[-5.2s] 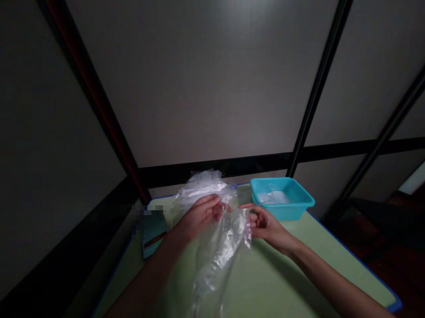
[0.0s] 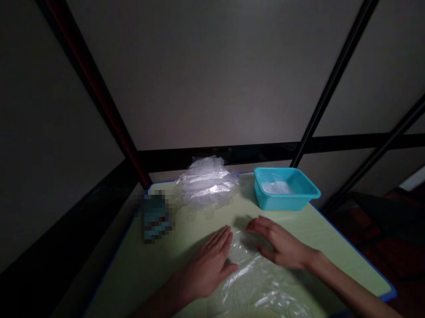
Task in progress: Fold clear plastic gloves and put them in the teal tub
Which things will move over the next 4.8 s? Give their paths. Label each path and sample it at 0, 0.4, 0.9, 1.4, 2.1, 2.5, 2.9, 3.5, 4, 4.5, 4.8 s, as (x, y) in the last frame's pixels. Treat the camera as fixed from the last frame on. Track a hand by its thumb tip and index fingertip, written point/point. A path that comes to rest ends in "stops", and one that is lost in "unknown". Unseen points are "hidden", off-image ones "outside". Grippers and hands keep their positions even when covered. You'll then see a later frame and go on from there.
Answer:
clear plastic glove: (251, 276) (243, 271) (239, 255) (235, 247) (241, 242) (239, 239) (236, 241) (238, 240) (238, 256) (242, 274) (243, 276)
left hand: (235, 267)/(234, 235) (231, 279)/(232, 240) (222, 265)/(224, 231) (218, 257)/(219, 222) (234, 308)/(249, 266) (237, 312)/(250, 268) (238, 307)/(250, 273) (230, 283)/(240, 261) outside/(266, 283) (226, 262)/(226, 227) (223, 254)/(228, 230)
right hand: (260, 251)/(245, 234) (249, 272)/(240, 234) (247, 253)/(243, 222) (256, 252)/(248, 226) (284, 295)/(277, 284) (274, 267)/(272, 269) (257, 231)/(248, 233) (262, 231)/(251, 220) (239, 231)/(222, 220) (255, 258)/(247, 221) (263, 259)/(249, 232)

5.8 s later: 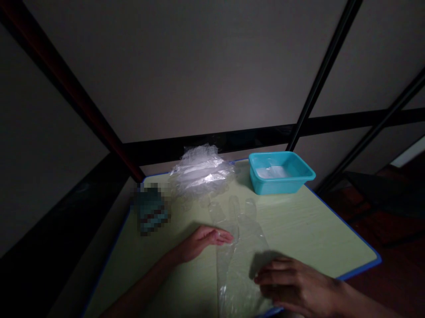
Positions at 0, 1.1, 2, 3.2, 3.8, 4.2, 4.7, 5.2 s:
clear plastic glove: (242, 261) (236, 215) (235, 217) (233, 215) (239, 221) (241, 234) (242, 241) (239, 239)
left hand: (222, 232)/(234, 239) (222, 216)/(223, 221) (212, 217)/(212, 206) (227, 245)/(231, 230) (218, 211)/(218, 215) (243, 201)/(237, 203) (231, 229)/(237, 231) (226, 237)/(230, 240)
right hand: (275, 307)/(261, 303) (256, 212)/(258, 202) (260, 220)/(255, 207) (258, 233)/(257, 236) (265, 219)/(265, 226) (273, 237)/(268, 236) (276, 256)/(266, 256) (265, 236)/(255, 233)

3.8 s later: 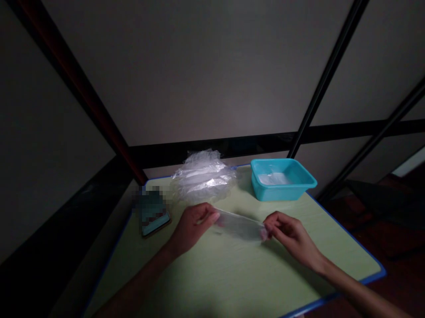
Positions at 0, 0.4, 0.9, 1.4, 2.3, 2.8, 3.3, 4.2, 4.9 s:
clear plastic glove: (240, 227) (242, 241) (243, 248) (240, 245) (234, 227) stops
left hand: (220, 216)/(220, 221) (244, 207)/(238, 208) (233, 235)/(238, 237) (227, 243)/(231, 247) (218, 234)/(214, 224) (217, 216)/(218, 205) (212, 217)/(217, 204) (233, 237)/(226, 214) (207, 223)/(216, 203)
right hand: (267, 225)/(266, 232) (274, 244)/(270, 243) (277, 264)/(267, 264) (267, 243)/(256, 240) (250, 214)/(249, 199) (243, 237)/(238, 209) (243, 236)/(238, 210) (239, 229)/(233, 209) (256, 232)/(247, 219)

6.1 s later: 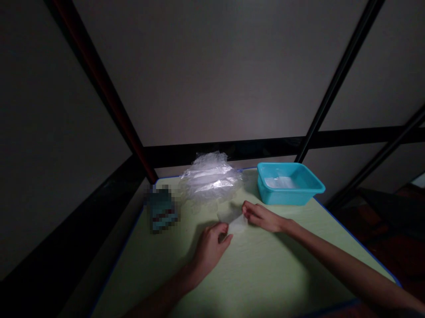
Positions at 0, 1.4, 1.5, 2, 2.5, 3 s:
clear plastic glove: (234, 220) (232, 226) (232, 226) (232, 227) (231, 220) (252, 210)
left hand: (230, 236)/(232, 236) (232, 240)/(233, 218) (232, 242)/(233, 219) (230, 243)/(232, 220) (228, 235)/(231, 221) (248, 211)/(249, 214)
right hand: (247, 218)/(246, 219) (233, 245)/(226, 214) (233, 246)/(226, 214) (235, 242)/(227, 212) (241, 220)/(239, 222) (256, 206)/(260, 206)

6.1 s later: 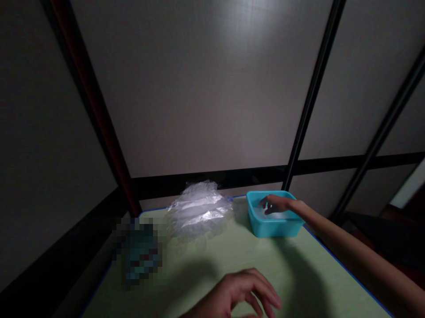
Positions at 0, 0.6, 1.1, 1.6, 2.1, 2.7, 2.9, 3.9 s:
clear plastic glove: hidden (201, 211) (204, 213) (212, 207) (236, 265) (243, 278) (254, 294) outside
left hand: (266, 305)/(272, 298) (203, 214)/(202, 208) (202, 202)/(200, 199) (213, 203)/(215, 209) (215, 228)/(226, 239) outside/(271, 309) (241, 286)/(243, 255) outside
right hand: (259, 206)/(256, 203) (240, 247)/(238, 252) (234, 249)/(231, 254) (240, 236)/(236, 214) (260, 260)/(264, 233) (271, 292)/(278, 263) (276, 300)/(282, 268) (252, 297)/(243, 301)

